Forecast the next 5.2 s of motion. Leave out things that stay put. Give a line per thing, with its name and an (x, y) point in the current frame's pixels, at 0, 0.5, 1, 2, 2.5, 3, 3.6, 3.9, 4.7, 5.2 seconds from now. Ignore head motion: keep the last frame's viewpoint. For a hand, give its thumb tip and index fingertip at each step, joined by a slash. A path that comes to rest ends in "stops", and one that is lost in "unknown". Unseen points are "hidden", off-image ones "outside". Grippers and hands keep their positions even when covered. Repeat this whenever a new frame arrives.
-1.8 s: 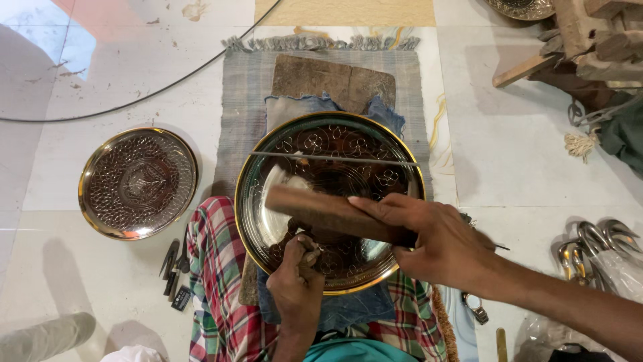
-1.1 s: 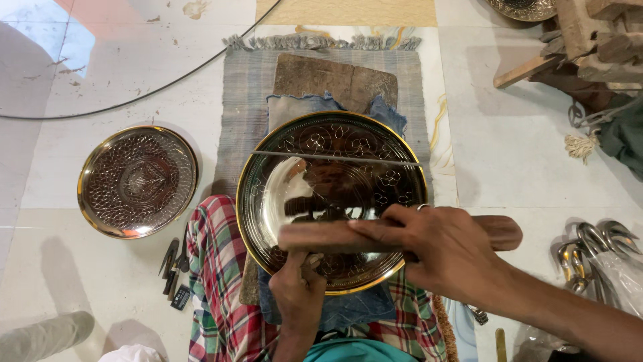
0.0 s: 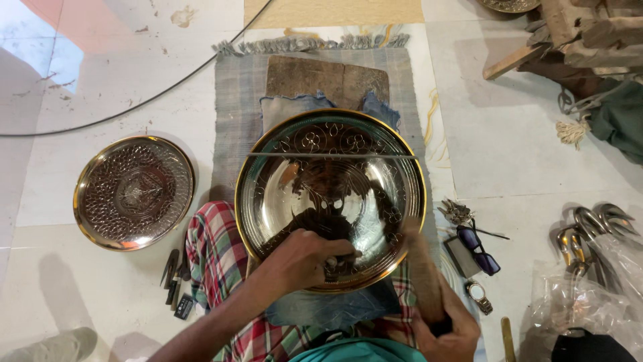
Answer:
wooden striking stick: (429, 294) (422, 305) (414, 255) (371, 220) (376, 220) (381, 223) (410, 245) (421, 269) (414, 310) (373, 250)
small metal chisel: (342, 257) (334, 249) (325, 241) (300, 247) (298, 254) (314, 252) (332, 250) (342, 249) (312, 239) (309, 253)
left hand: (317, 261)/(352, 251) (328, 249)/(336, 233) (309, 254)/(325, 231) (310, 269)/(308, 252) (313, 276)/(300, 254) (315, 271)/(314, 257) (318, 266)/(330, 249) (319, 275)/(341, 247) (315, 251)/(320, 234) (309, 277)/(306, 247)
right hand: (418, 317)/(424, 275) (413, 333)/(432, 293) (410, 278)/(398, 224) (396, 245)/(331, 195) (389, 245)/(328, 215) (396, 245)/(326, 214) (422, 265)/(389, 212) (425, 291)/(416, 239) (415, 337)/(426, 297) (393, 277)/(364, 223)

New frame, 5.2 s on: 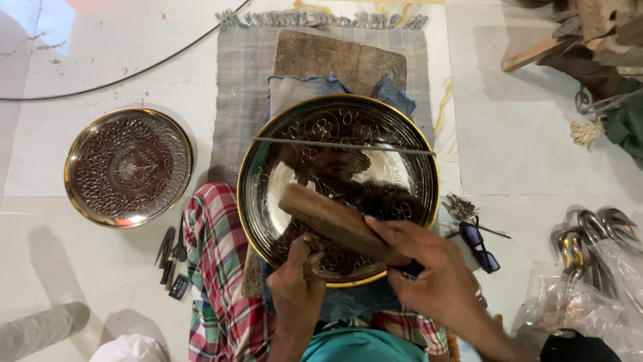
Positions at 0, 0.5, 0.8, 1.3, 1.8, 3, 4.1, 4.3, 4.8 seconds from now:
wooden striking stick: (377, 244) (375, 215) (398, 251) (413, 315) (423, 338) (389, 258) (423, 294) (433, 311) (410, 326)
small metal chisel: (309, 242) (308, 246) (311, 245) (349, 258) (359, 274) (314, 235) (346, 252) (351, 258) (356, 267)
left hand: (308, 266)/(306, 236) (311, 267)/(308, 241) (313, 246)/(314, 232) (332, 261)/(367, 257) (337, 269)/(373, 280) (311, 260)/(314, 235) (327, 261)/(350, 250) (336, 264)/(364, 257) (340, 271)/(361, 270)
right hand: (395, 272)/(369, 217) (408, 247)/(348, 198) (398, 278)/(392, 226) (407, 336)/(424, 299) (407, 345)/(432, 315) (397, 286)/(388, 231) (418, 320)/(424, 276) (425, 342)/(433, 296) (414, 353)/(428, 316)

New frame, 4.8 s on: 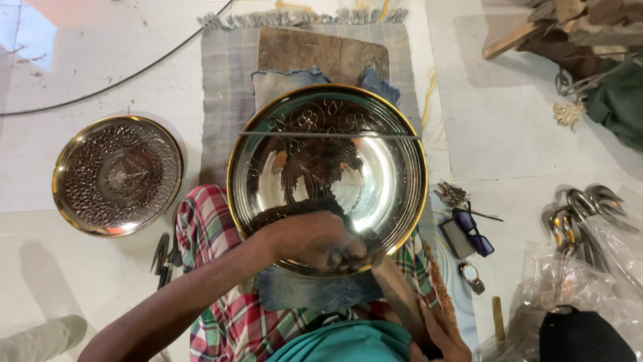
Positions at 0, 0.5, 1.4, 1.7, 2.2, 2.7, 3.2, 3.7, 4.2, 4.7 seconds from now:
wooden striking stick: (411, 314) (415, 314) (418, 258) (386, 246) (383, 212) (400, 223) (423, 270) (415, 297) (416, 302) (440, 273)
small metal chisel: (353, 257) (356, 260) (327, 236) (308, 231) (315, 238) (330, 235) (345, 247) (353, 245) (359, 255) (350, 246)
left hand: (337, 263)/(358, 261) (338, 255)/(363, 259) (312, 256)/(324, 227) (312, 260)/(306, 227) (316, 263)/(312, 233) (319, 263)/(329, 238) (329, 254)/(351, 244) (340, 256)/(363, 245) (339, 252)/(371, 256) (333, 255)/(363, 240)
right hand: (416, 340)/(427, 303) (411, 337)/(431, 299) (415, 286)/(422, 238) (401, 274)/(380, 219) (400, 236)/(343, 187) (410, 246)/(376, 196) (417, 297)/(428, 250) (419, 331)/(429, 288) (413, 328)/(431, 293) (423, 300)/(435, 256)

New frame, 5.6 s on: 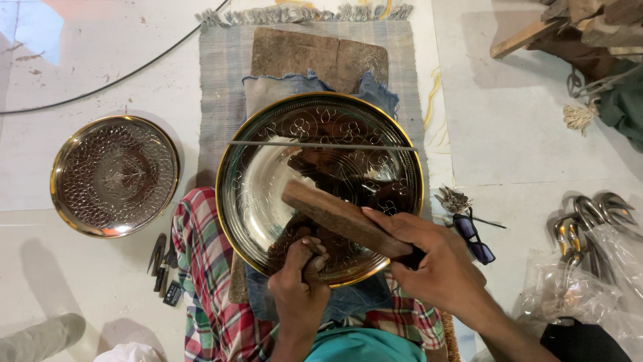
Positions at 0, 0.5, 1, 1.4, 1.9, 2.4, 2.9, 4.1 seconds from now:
wooden striking stick: (377, 236) (393, 229) (377, 220) (410, 253) (416, 281) (406, 293) (419, 291) (374, 223)
small metal chisel: (308, 244) (308, 263) (321, 243) (330, 249) (347, 255) (353, 256) (352, 256) (310, 245)
left hand: (313, 261)/(316, 241) (318, 262)/(311, 245) (320, 269)/(323, 243) (320, 272)/(340, 245) (331, 269)/(354, 256) (328, 259)/(365, 249) (344, 264)/(364, 253) (322, 272)/(312, 239)
right hand: (396, 263)/(365, 205) (397, 255)/(330, 208) (407, 253)/(353, 199) (417, 274)/(392, 224) (418, 307)/(429, 258) (404, 324)/(418, 281) (412, 315)/(432, 278) (395, 252)/(345, 196)

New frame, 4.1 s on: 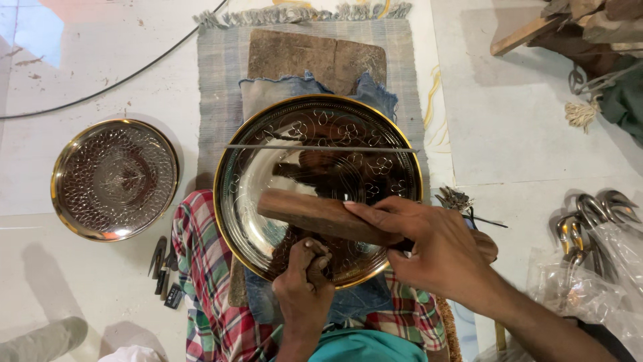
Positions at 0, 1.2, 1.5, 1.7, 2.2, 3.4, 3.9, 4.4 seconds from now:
wooden striking stick: (374, 225) (396, 221) (418, 248) (416, 260) (415, 277) (429, 269) (396, 216) (386, 213)
small metal chisel: (310, 246) (334, 241) (333, 254) (334, 256) (339, 237) (347, 244) (317, 241) (312, 244)
left hand: (322, 273)/(312, 241) (320, 264)/(335, 242) (322, 263)/(337, 250) (329, 263)/(345, 249) (321, 242)/(343, 241) (323, 257)/(348, 237) (319, 265)/(318, 239) (319, 261)/(317, 240)
right hand: (395, 254)/(343, 198) (420, 259)/(384, 218) (432, 269)/(400, 216) (426, 276)/(407, 221) (421, 308)/(415, 255) (433, 296)/(441, 248) (429, 251)/(373, 196) (414, 245)/(364, 185)

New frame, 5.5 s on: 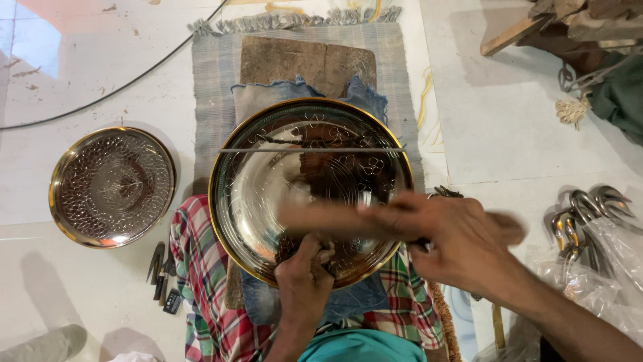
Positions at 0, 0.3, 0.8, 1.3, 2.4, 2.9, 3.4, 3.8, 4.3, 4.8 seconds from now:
wooden striking stick: (400, 223) (389, 231) (401, 252) (409, 296) (399, 215) (416, 213) (360, 210) (371, 212) (398, 238) (415, 266)
small metal chisel: (323, 244) (328, 251) (319, 224) (351, 246) (321, 238) (306, 242) (310, 240) (324, 237) (330, 234) (326, 240)
left hand: (319, 264)/(323, 235) (321, 265)/(329, 226) (324, 238)/(329, 227) (322, 250)/(367, 243) (317, 260)/(317, 230) (317, 261)/(309, 237) (315, 262)/(317, 239) (321, 265)/(320, 234) (314, 252)/(333, 227) (314, 253)/(332, 235)
right hand: (413, 244)/(371, 195) (408, 259)/(362, 209) (399, 284)/(404, 230) (406, 325)/(424, 287) (426, 257)/(388, 200) (428, 248)/(355, 198) (396, 239)/(324, 192) (404, 245)/(339, 200) (395, 277)/(404, 226) (416, 288)/(409, 242)

